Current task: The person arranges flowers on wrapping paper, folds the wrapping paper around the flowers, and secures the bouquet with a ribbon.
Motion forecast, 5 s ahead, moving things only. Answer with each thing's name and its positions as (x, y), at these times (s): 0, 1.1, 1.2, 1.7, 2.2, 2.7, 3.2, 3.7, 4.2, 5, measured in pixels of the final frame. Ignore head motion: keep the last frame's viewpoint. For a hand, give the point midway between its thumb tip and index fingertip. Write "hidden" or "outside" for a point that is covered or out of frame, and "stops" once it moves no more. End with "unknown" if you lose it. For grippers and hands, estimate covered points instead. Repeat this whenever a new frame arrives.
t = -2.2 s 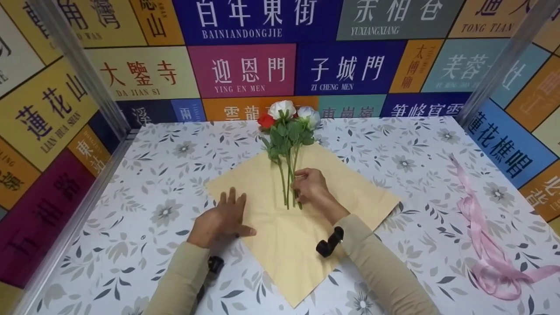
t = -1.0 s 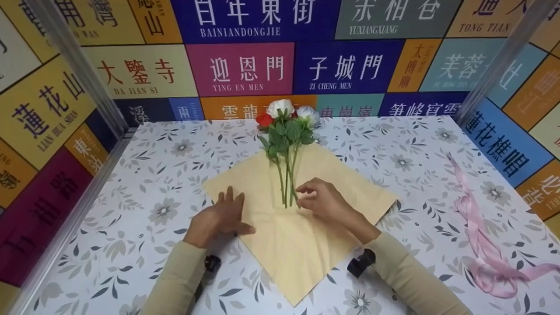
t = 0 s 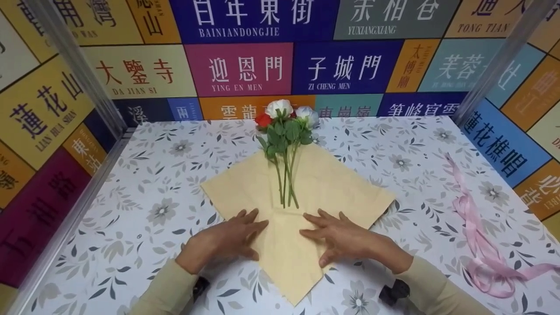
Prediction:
tan and green wrapping paper: (292, 214) (292, 204) (292, 197) (294, 186) stops
left hand: (269, 234) (265, 232) (264, 224) (259, 185) (268, 173) (264, 177) (264, 199) (255, 202) (271, 191) (258, 192)
right hand: (315, 243) (321, 245) (323, 235) (331, 178) (321, 167) (309, 172) (305, 189) (309, 193) (290, 181) (275, 187)

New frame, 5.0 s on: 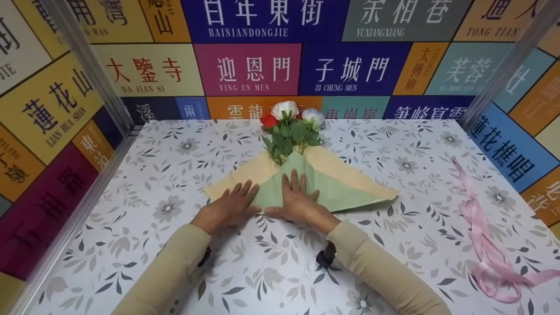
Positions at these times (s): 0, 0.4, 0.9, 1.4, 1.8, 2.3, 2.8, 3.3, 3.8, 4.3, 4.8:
left hand: (264, 192) (249, 190) (242, 187) (249, 186) (246, 190) unknown

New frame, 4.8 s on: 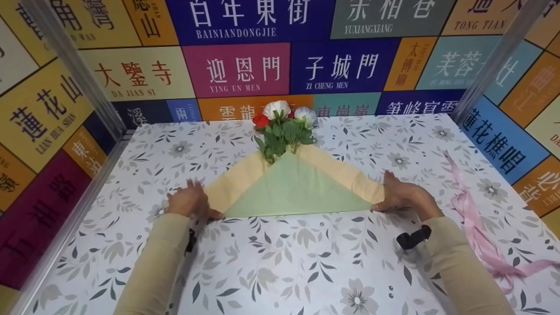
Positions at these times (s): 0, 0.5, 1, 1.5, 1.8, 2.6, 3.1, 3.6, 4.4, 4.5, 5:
tan and green wrapping paper: (291, 185) (291, 185) (291, 184) (292, 186) (293, 185) (296, 184) (296, 185) (301, 181) stops
right hand: (385, 185) (387, 185) (369, 173) (302, 186) (299, 190) (310, 161) (304, 156) (289, 178) (288, 204) stops

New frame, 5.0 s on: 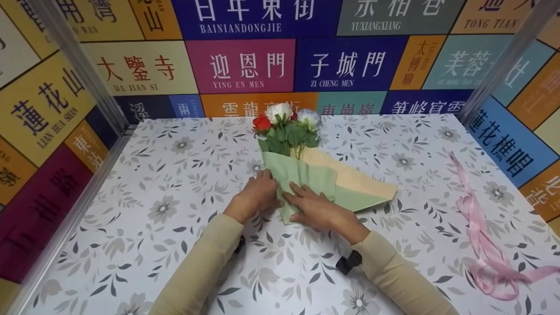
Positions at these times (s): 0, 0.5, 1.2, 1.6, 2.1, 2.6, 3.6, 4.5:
left hand: (283, 193) (281, 182) (281, 180) (283, 183) (283, 195) (285, 193) (280, 175) (278, 170)

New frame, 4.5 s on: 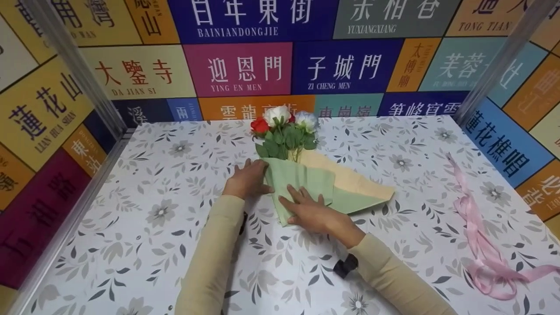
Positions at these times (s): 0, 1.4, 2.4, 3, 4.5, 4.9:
tan and green wrapping paper: (306, 184) (305, 184) (309, 184) (305, 183) (284, 184) (282, 182)
left hand: (276, 173) (309, 201) unknown

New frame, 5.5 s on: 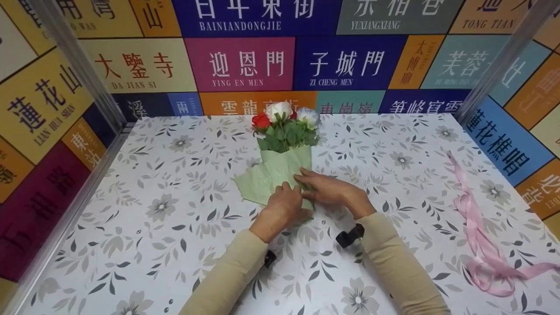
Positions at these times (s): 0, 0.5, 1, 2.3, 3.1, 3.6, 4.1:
right hand: (303, 181) (307, 192) (315, 182) (325, 145) stops

